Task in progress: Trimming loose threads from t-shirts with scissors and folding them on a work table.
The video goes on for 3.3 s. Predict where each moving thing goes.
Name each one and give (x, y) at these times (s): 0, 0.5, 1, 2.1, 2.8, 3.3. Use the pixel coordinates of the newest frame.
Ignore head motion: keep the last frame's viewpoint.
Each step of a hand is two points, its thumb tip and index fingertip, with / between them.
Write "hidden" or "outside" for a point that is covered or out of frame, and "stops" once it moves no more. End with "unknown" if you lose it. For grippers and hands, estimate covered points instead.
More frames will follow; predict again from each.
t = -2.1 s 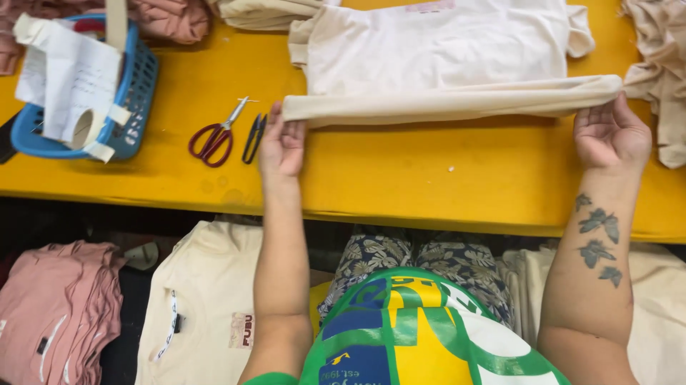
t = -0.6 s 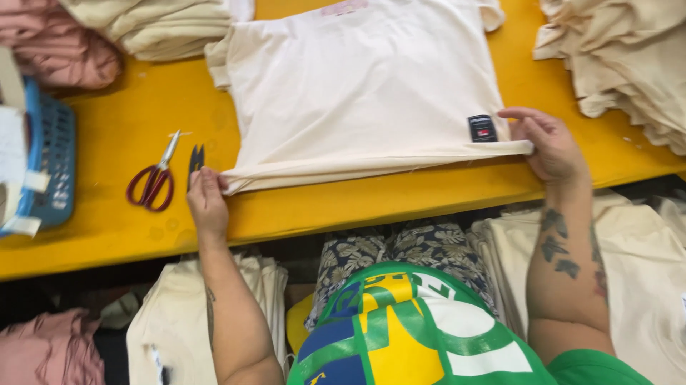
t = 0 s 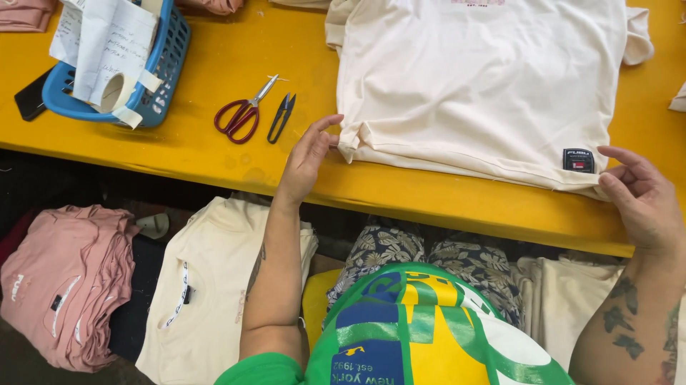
cream FUBU t-shirt: (477, 86) (478, 81) (462, 147) (438, 110) (472, 133) (454, 124)
left hand: (323, 134)/(341, 117) (338, 159)/(337, 127) (279, 214)/(285, 215) (429, 263)/(433, 285) (328, 194)/(322, 197) (359, 247)/(368, 252)
right hand: (604, 174)/(604, 151) (623, 178)/(644, 157) (640, 285)/(628, 279) outside/(595, 22) (345, 35)/(379, 19) outside/(364, 0)

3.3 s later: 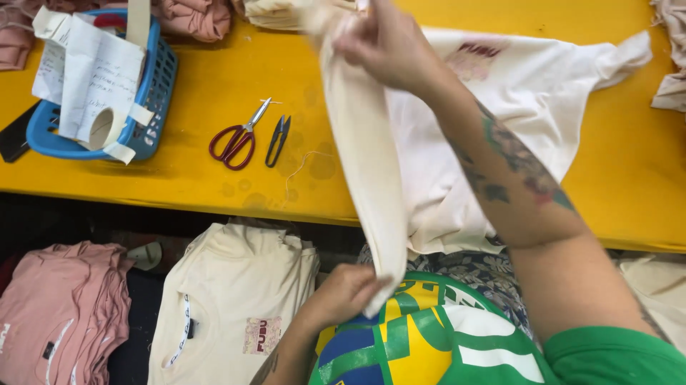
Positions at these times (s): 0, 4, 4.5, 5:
cream FUBU t-shirt: (461, 139) (477, 105) (473, 112) (473, 145)
right hand: (371, 15)/(364, 26) outside (582, 155)/(611, 142) (617, 213)/(627, 188)

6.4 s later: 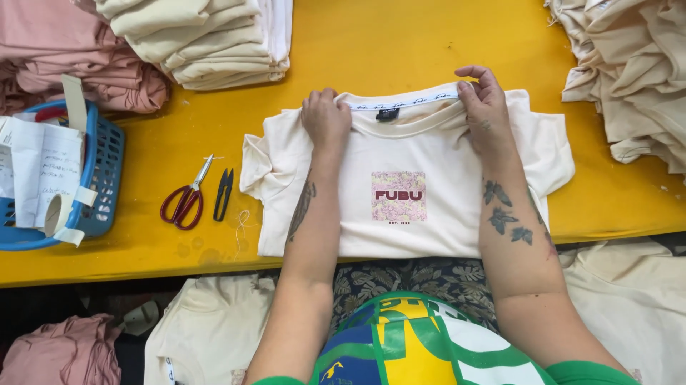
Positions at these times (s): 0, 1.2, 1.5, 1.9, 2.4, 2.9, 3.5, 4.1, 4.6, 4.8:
cream FUBU t-shirt: (402, 180) (403, 182) (402, 179) (398, 175) (393, 176) (414, 168) (412, 169) (417, 167) (409, 165) (408, 164)
left hand: (342, 103)/(330, 91) (316, 138)/(318, 126) (309, 136)/(306, 121) (299, 134)/(294, 121) (263, 158)/(246, 155) (281, 158)/(289, 154) (323, 172)/(321, 170) (275, 175)/(274, 170) (282, 176)/(279, 168) (282, 176)/(280, 168)
right hand: (458, 84)/(457, 75) (476, 74)/(478, 64) (473, 76)/(482, 52) (478, 72)/(487, 47) (480, 66)/(482, 56) (356, 155)/(345, 150) (322, 172)/(326, 163) (358, 147)/(357, 152) (360, 150)/(351, 152) (361, 147)/(351, 150)

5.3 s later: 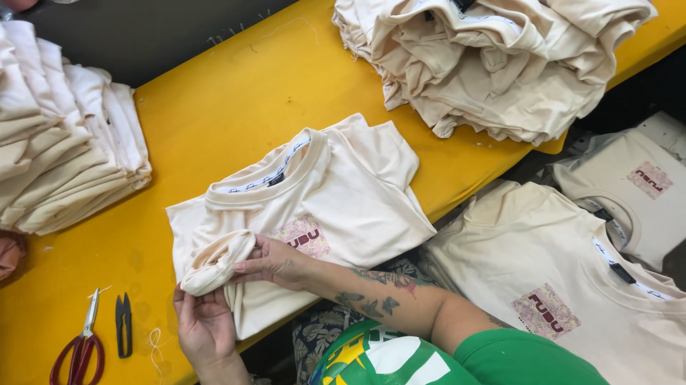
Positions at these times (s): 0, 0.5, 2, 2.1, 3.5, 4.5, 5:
left hand: (188, 291)/(181, 285) (189, 291)/(183, 284) (215, 231)/(214, 222) (215, 230)/(214, 221) (177, 320)/(175, 314) (165, 320)/(156, 312) (168, 318)/(157, 312)
right hand: (235, 269)/(226, 247) (235, 266)/(225, 250) (277, 195)/(273, 190) (277, 197)/(273, 192) (198, 260)/(203, 262) (210, 249)/(212, 251) (229, 235)/(227, 232)

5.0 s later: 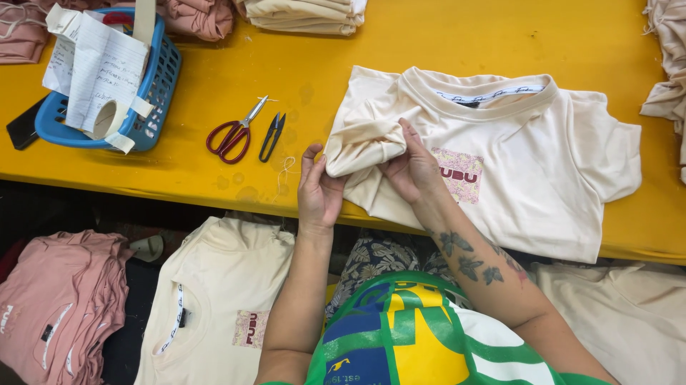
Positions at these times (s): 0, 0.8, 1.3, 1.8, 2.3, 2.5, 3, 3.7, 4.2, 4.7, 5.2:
cream FUBU t-shirt: (477, 163) (478, 162) (472, 157) (465, 155) (462, 152) (463, 152) (461, 153) (465, 153) (463, 154) (466, 157) (471, 164)
left hand: (322, 156)/(318, 145) (284, 162)/(322, 144) (317, 145)/(320, 131) (416, 160)/(418, 149) (508, 192)/(503, 186) (518, 175)/(494, 187) (513, 181)/(499, 181) (444, 124)/(467, 132) (430, 127)/(448, 127) (462, 145)/(472, 138) (406, 172)/(405, 173)
right hand: (404, 126)/(400, 122) (456, 119)/(431, 127) (472, 138)/(473, 133) (583, 167)/(576, 158) (524, 173)/(541, 174) (579, 167)/(579, 168) (607, 183)/(601, 185) (599, 182)/(579, 189) (632, 185)/(599, 160) (665, 182)/(676, 163) (520, 109)/(555, 96)

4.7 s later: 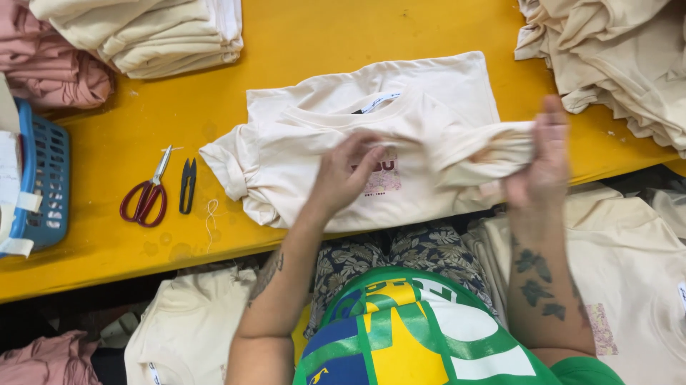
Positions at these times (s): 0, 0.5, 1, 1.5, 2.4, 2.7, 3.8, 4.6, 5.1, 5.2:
cream FUBU t-shirt: (370, 148) (379, 151) (378, 150) (384, 150) (379, 152) (373, 149) (380, 151) (373, 153) (385, 154) (383, 155)
left hand: (358, 139)/(366, 129) (322, 178)/(323, 179) (300, 148)/(294, 137) (269, 120)/(274, 116) (311, 156)/(299, 136) (296, 167)/(302, 154) (243, 114)/(244, 119) (244, 120)/(247, 108) (239, 119)/(243, 105) (240, 115)/(243, 103)
right hand: (540, 118)/(544, 98) (403, 88)/(432, 66) (445, 127)/(448, 98) (424, 166)/(433, 127) (470, 110)/(449, 108) (480, 106)/(459, 102) (501, 78)/(486, 65) (454, 72)/(463, 73) outside (484, 15)/(511, 6)

